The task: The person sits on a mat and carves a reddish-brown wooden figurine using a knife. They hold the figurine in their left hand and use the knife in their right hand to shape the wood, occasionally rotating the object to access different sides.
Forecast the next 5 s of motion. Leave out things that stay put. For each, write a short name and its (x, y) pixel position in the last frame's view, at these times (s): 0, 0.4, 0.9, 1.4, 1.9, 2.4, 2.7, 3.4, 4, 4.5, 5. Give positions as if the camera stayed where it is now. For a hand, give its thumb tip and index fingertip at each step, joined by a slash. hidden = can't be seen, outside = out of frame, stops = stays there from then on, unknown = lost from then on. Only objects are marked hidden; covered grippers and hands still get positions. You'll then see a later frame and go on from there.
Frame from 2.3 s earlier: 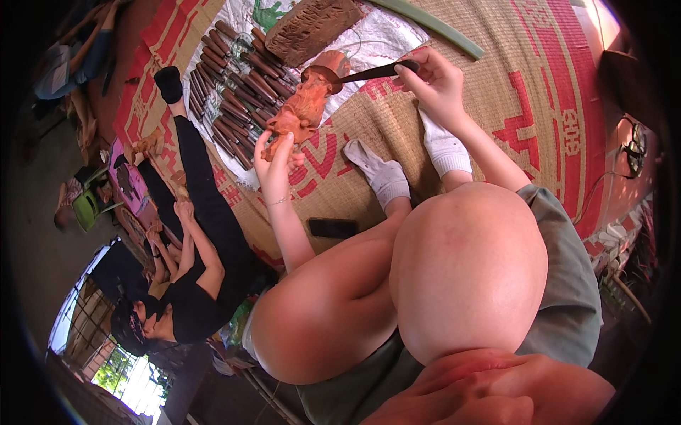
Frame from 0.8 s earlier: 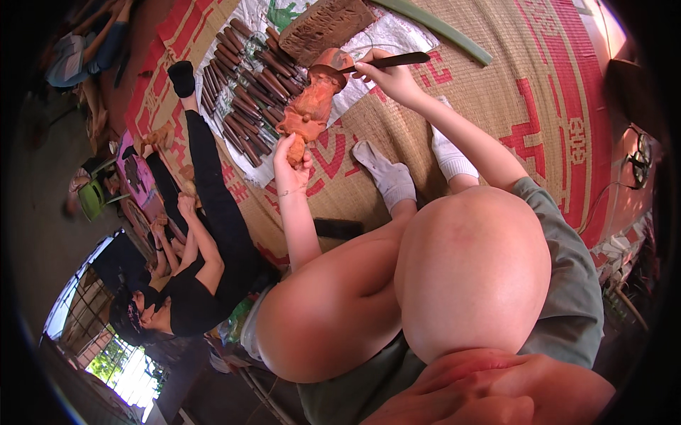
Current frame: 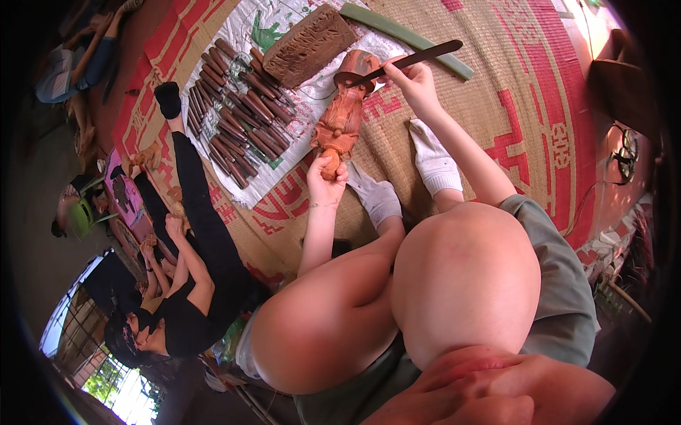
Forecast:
long dark carving knife: (408, 61) (388, 64) (374, 66) (379, 58) (371, 66) (375, 59) (372, 66) (378, 70) (375, 68) (386, 66) (393, 60)
left hand: (324, 157)/(329, 156) (330, 156)/(334, 155) (341, 160)/(343, 158) (342, 163)/(343, 161) (342, 163)/(343, 161) (339, 167)/(340, 164) (343, 166)/(340, 156) (345, 164)/(339, 149) (344, 162)/(340, 153) (343, 162)/(339, 155) (342, 166)/(340, 162)
right hand: (385, 66)/(381, 67) (369, 78)/(366, 80) (355, 99)/(356, 96) (358, 92)/(361, 88) (352, 105)/(353, 101) (353, 99)/(354, 96) (355, 102)/(356, 98) (356, 105)/(357, 102) (353, 100)/(355, 99) (355, 96)/(356, 92) (364, 85)/(363, 87)

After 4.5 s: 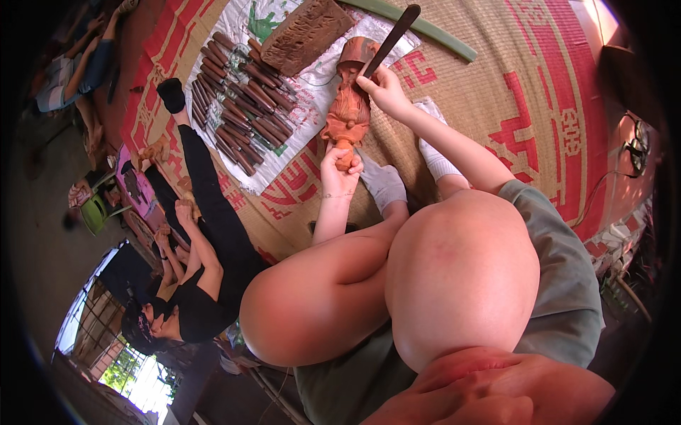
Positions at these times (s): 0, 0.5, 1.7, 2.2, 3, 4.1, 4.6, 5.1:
long dark carving knife: (384, 50) (389, 44) (410, 45) (409, 63) (372, 50) (392, 54) (403, 58) (406, 71)
left hand: (344, 149)/(341, 141) (344, 153)/(342, 148) (348, 154)/(345, 146) (348, 156)/(346, 148) (347, 156)/(344, 148) (349, 157)/(344, 141) (350, 154)/(338, 129) (339, 140)/(336, 127)
right hand: (354, 82)/(356, 78) (360, 71)/(361, 73) (367, 78)/(364, 79) (368, 95)/(363, 95) (359, 92)/(356, 88) (366, 83)/(365, 84) (361, 95)/(367, 86) (359, 105)/(369, 100)

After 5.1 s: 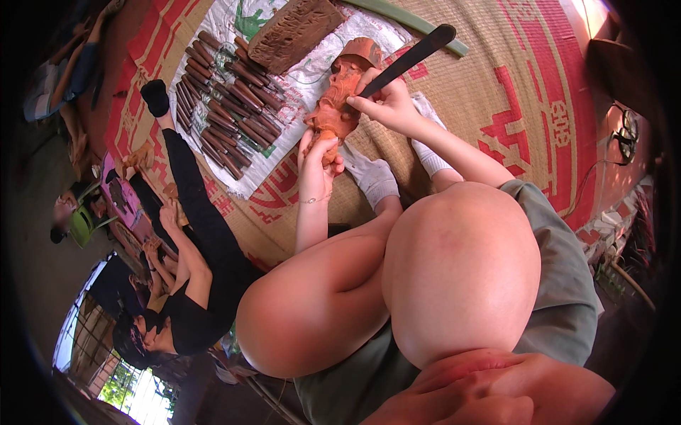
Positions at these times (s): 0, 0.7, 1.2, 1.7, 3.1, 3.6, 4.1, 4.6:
long dark carving knife: (400, 65) (392, 62) (385, 56) (367, 57) (385, 39) (404, 49) (383, 61) (392, 57)
left hand: (331, 139)/(327, 125) (339, 142)/(330, 127) (347, 143)/(334, 125) (348, 142)/(334, 124) (345, 136)/(336, 124) (311, 137)/(321, 135) (309, 137)/(326, 132) (328, 136)/(345, 131)
right hand: (352, 101)/(362, 96) (347, 100)/(344, 95) (349, 100)/(347, 95) (342, 97)/(343, 93) (347, 77)/(343, 80) (362, 80)/(358, 83) (350, 103)/(347, 98) (352, 101)/(354, 97)

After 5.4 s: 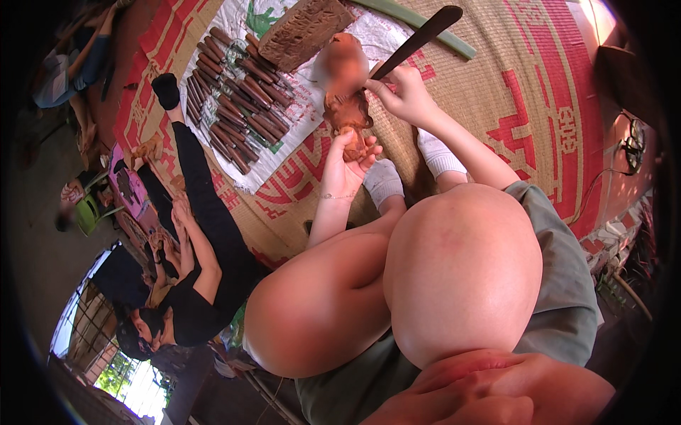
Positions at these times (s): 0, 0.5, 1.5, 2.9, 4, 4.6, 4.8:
long dark carving knife: (409, 49) (398, 71) (408, 49) (408, 70) (428, 58) (411, 47) (418, 42)
right hand: (364, 87)/(364, 79) (360, 98)/(356, 89) (368, 84)/(365, 79) (358, 90)/(354, 82) (375, 63)/(375, 55) (369, 82)/(368, 75) (378, 78)/(375, 74)

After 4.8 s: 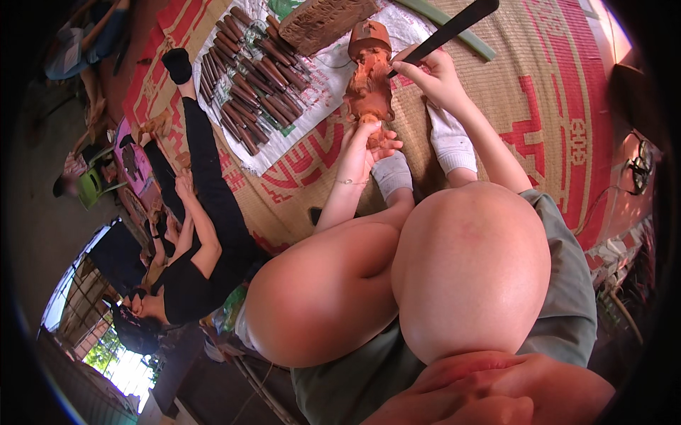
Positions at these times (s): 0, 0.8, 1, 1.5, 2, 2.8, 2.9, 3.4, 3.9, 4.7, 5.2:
reddish-brown wooden figurine: (369, 83) (376, 84) (376, 85) (370, 84) (366, 82) (372, 90) (373, 92) (374, 90) (376, 87) (369, 60) (367, 69)
long dark carving knife: (441, 36) (426, 48) (429, 43) (433, 43) (422, 52) (390, 42) (382, 42) (356, 46) (374, 51) (407, 2) (401, 1)
left hand: (372, 121)/(380, 121) (388, 128)/(379, 125) (388, 129)/(379, 126) (374, 124)/(376, 124) (368, 122)/(374, 124) (387, 127)/(380, 124) (387, 128)/(379, 125) (388, 127)/(380, 125) (388, 127)/(378, 124) (389, 83)/(383, 95) (385, 96)/(378, 99)
right hand: (398, 68)/(395, 64) (393, 87)/(392, 82) (392, 85)/(392, 82) (397, 78)/(396, 75) (384, 92)/(385, 86) (370, 88)/(376, 80) (367, 89)/(374, 81) (365, 101)/(379, 90) (371, 101)/(372, 93) (386, 34)/(385, 36) (380, 40)/(379, 39)

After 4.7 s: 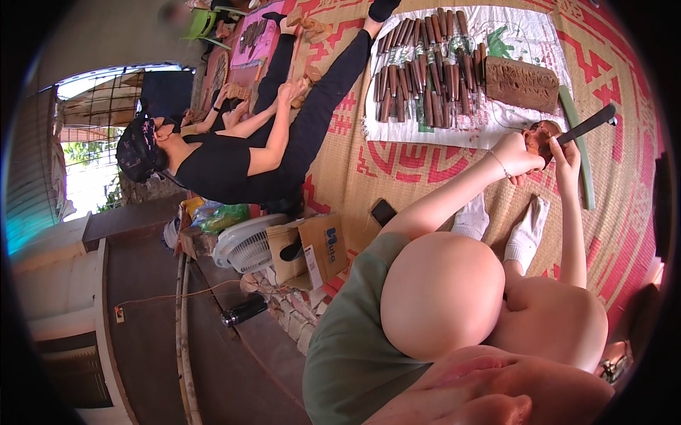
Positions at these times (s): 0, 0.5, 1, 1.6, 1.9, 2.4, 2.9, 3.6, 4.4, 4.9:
reddish-brown wooden figurine: (539, 142) (532, 147) (533, 147) (531, 147) (531, 146) (531, 147) (532, 148) (533, 147) (528, 146) (530, 153)
long dark carving knife: (580, 130) (577, 126) (577, 128) (580, 133) (579, 131) (572, 123) (581, 131) (580, 130) (571, 122) (568, 119)
left hand: (539, 167)/(527, 171) (530, 172)/(520, 170) (528, 171)/(518, 171) stops
right hand: (554, 136)/(550, 136) (548, 136)/(545, 134) (548, 134)/(545, 138) (552, 138)/(549, 134) (552, 135)/(548, 131) (546, 133)/(543, 135) (550, 137)/(546, 135) (551, 135)/(548, 136) (540, 136)/(540, 138) (535, 137)/(535, 136)

